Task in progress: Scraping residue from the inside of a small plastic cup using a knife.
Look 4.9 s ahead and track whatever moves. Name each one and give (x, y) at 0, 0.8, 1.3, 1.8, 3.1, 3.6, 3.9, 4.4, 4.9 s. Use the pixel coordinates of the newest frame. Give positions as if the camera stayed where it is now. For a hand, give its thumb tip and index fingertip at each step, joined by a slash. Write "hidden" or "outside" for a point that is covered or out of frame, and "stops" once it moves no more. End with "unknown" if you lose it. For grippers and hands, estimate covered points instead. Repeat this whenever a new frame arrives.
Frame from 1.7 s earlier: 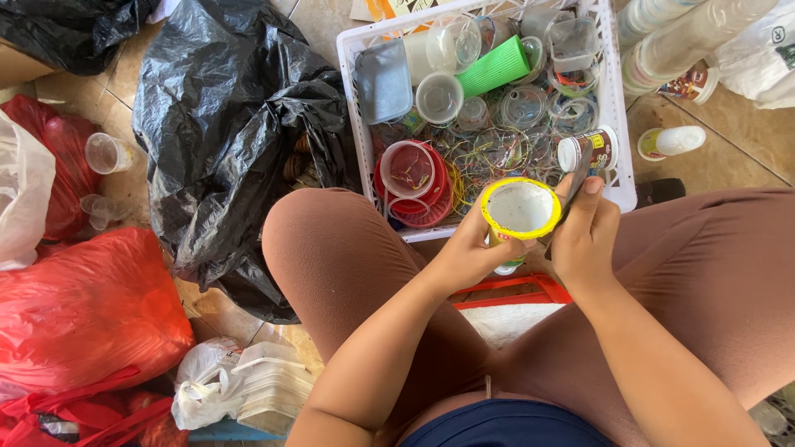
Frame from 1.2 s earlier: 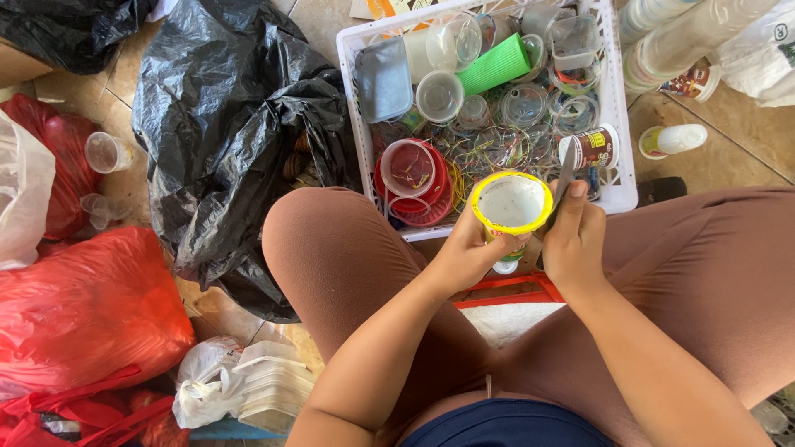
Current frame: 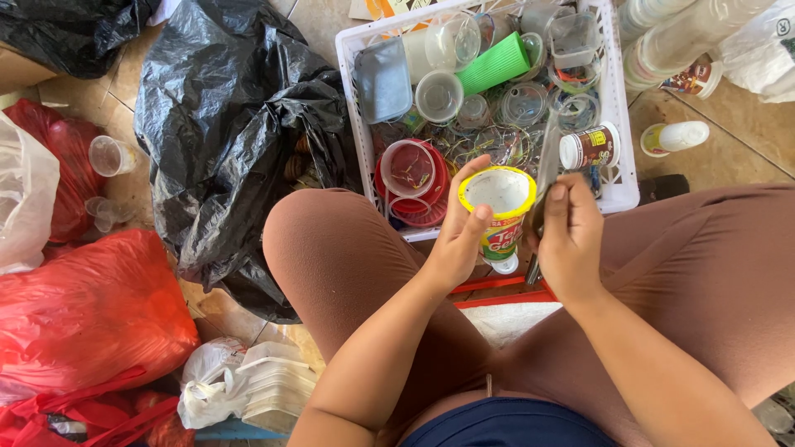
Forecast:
yellow-rimmed printed plastic cup: (499, 211) (499, 212) (500, 216) (471, 193) (485, 209) (491, 208) (495, 208) (475, 188) (471, 205)
steel kitchen knife: (543, 199) (543, 203) (542, 191) (563, 189) (538, 194) (540, 197) (545, 195) (563, 177) (511, 207)
left hand: (480, 205)/(479, 157) (480, 206)/(481, 163) (481, 205)/(484, 169) (459, 186)/(447, 157) (464, 196)/(470, 158) (471, 206)/(475, 158) (474, 207)/(474, 159) (492, 215)/(456, 154) (426, 190)/(450, 151)
right hand: (564, 185)/(535, 200) (563, 188)/(536, 208) (560, 183)/(536, 206) (557, 183)/(553, 193) (551, 195)/(542, 200) (550, 196)/(539, 196) (557, 190)/(546, 191) (577, 185)/(568, 179) (511, 224)/(517, 208)

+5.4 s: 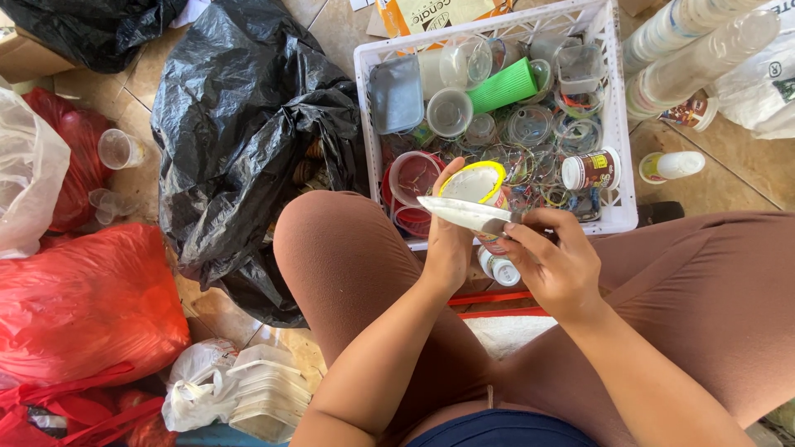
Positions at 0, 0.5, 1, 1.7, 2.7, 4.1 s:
yellow-rimmed printed plastic cup: (477, 194) (472, 190) (467, 189) (471, 190) (475, 192) (459, 189)
left hand: (435, 215)/(458, 160) (434, 217)/(449, 163) (429, 218)/(448, 163) (436, 225)/(445, 171) (433, 229)/(450, 165) (413, 213)/(436, 155)

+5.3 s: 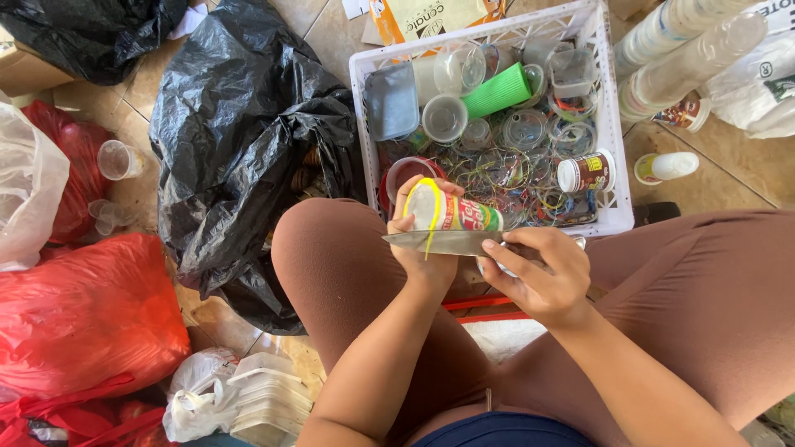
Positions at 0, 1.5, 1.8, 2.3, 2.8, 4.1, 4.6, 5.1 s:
yellow-rimmed printed plastic cup: (450, 211) (443, 228) (446, 239) (469, 238) (463, 231) (439, 215) (428, 194) (447, 193)
steel kitchen knife: (470, 243) (478, 247) (478, 239) (538, 188) (530, 189) (608, 155) (593, 135) (574, 192)
left hand: (409, 212)/(424, 177) (417, 221)/(444, 190) (410, 224)/(458, 200) (439, 234)/(462, 182) (415, 226)/(459, 177) (392, 174)/(420, 165) (420, 166)/(386, 150) (442, 165)/(407, 142)
right hand: (484, 246)/(482, 241) (486, 253)/(493, 246) (489, 251)/(496, 238) (520, 225)/(540, 179) (503, 241)/(539, 172) (563, 171)/(631, 139) (556, 170)/(600, 149) (559, 188)/(588, 161)

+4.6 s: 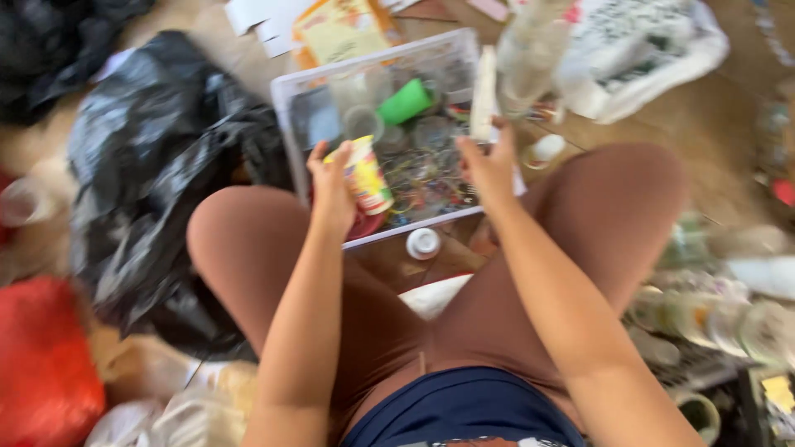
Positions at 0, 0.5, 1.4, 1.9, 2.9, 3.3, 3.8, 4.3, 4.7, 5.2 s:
yellow-rimmed printed plastic cup: (364, 175) (379, 169) (383, 130) (405, 167) (382, 171) (370, 182) (374, 196) (382, 196) (376, 195) (368, 195)
steel kitchen knife: (482, 109) (477, 151) (516, 67) (516, 139) (487, 172) (501, 192) (501, 202) (499, 199) (495, 194) (489, 191)
left hand: (352, 145)/(323, 144) (370, 137)/(340, 133) (375, 121)/(350, 86) (417, 208)/(417, 131) (365, 198)/(409, 135) (351, 185)/(413, 148) (358, 197)/(413, 164) (367, 206)/(407, 191) (362, 205)/(405, 188) (353, 205)/(397, 187)
right hand: (461, 139)/(491, 122) (464, 146)/(482, 127) (530, 39)/(501, 51) (543, 142)/(538, 132) (536, 170)/(481, 154) (550, 189)/(492, 175) (549, 198)/(492, 186) (544, 193)/(487, 184) (536, 188)/(482, 181) (525, 186)/(472, 179)

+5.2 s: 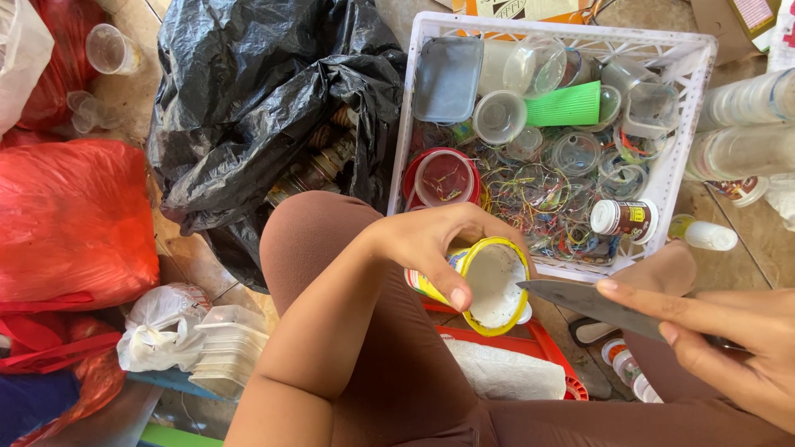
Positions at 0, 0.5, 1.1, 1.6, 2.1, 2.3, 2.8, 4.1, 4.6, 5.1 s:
yellow-rimmed printed plastic cup: (479, 286) (486, 280) (485, 265) (485, 257) (486, 248) (493, 243) (499, 241) (513, 230) (512, 223) (512, 220)
steel kitchen knife: (625, 312) (623, 308) (619, 300) (623, 298) (622, 294) (630, 285) (631, 287) (612, 260) (638, 252) (641, 242)
left hand: (459, 310)/(518, 280) (458, 309)/(521, 275) (459, 297)/(526, 252) (460, 303)/(522, 242) (461, 304)/(522, 228) (479, 303)/(532, 218) (488, 300)/(532, 210) (528, 284)/(544, 191) (528, 275)/(538, 182) (528, 276)/(535, 181)
right hand: (677, 334)/(613, 289) (674, 329)/(612, 286) (672, 321)/(612, 276) (675, 320)/(616, 275) (672, 321)/(617, 271) (678, 312)/(623, 261) (680, 314)/(626, 263) (661, 298)/(607, 245) (694, 276)/(669, 187) (695, 274)/(690, 177)

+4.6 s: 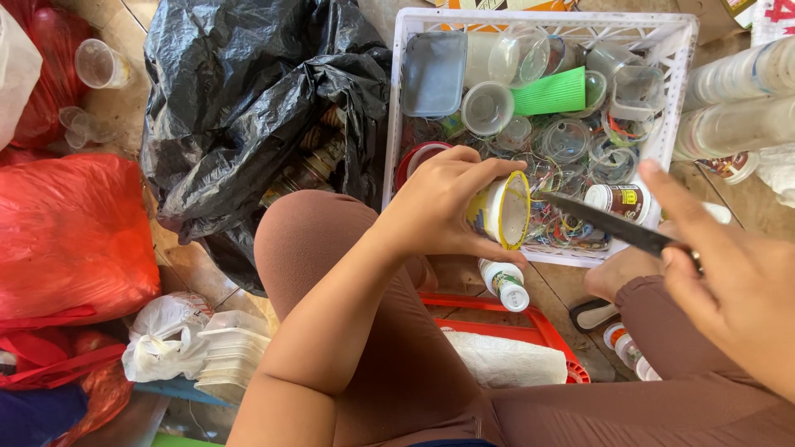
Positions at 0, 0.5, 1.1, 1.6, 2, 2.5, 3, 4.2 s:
yellow-rimmed printed plastic cup: (499, 210) (499, 206) (560, 275) (557, 267) (537, 251) (524, 241) (508, 224) (483, 185)
steel kitchen knife: (627, 231) (629, 221) (669, 226) (668, 235) (715, 206) (741, 213) (667, 237) (629, 234)
left hand: (519, 261)/(521, 167) (519, 262)/(519, 166) (574, 329)/(576, 231) (574, 318)/(571, 218) (560, 306)/(546, 199) (548, 297)/(530, 181) (536, 280)/(506, 164) (528, 232)/(463, 133)
right hand: (684, 251)/(653, 163) (686, 250)/(673, 152) (644, 269)/(668, 142) (638, 272)/(655, 160) (660, 237)/(703, 127) (694, 273)/(654, 164) (652, 285)/(684, 137) (668, 252)/(624, 206)

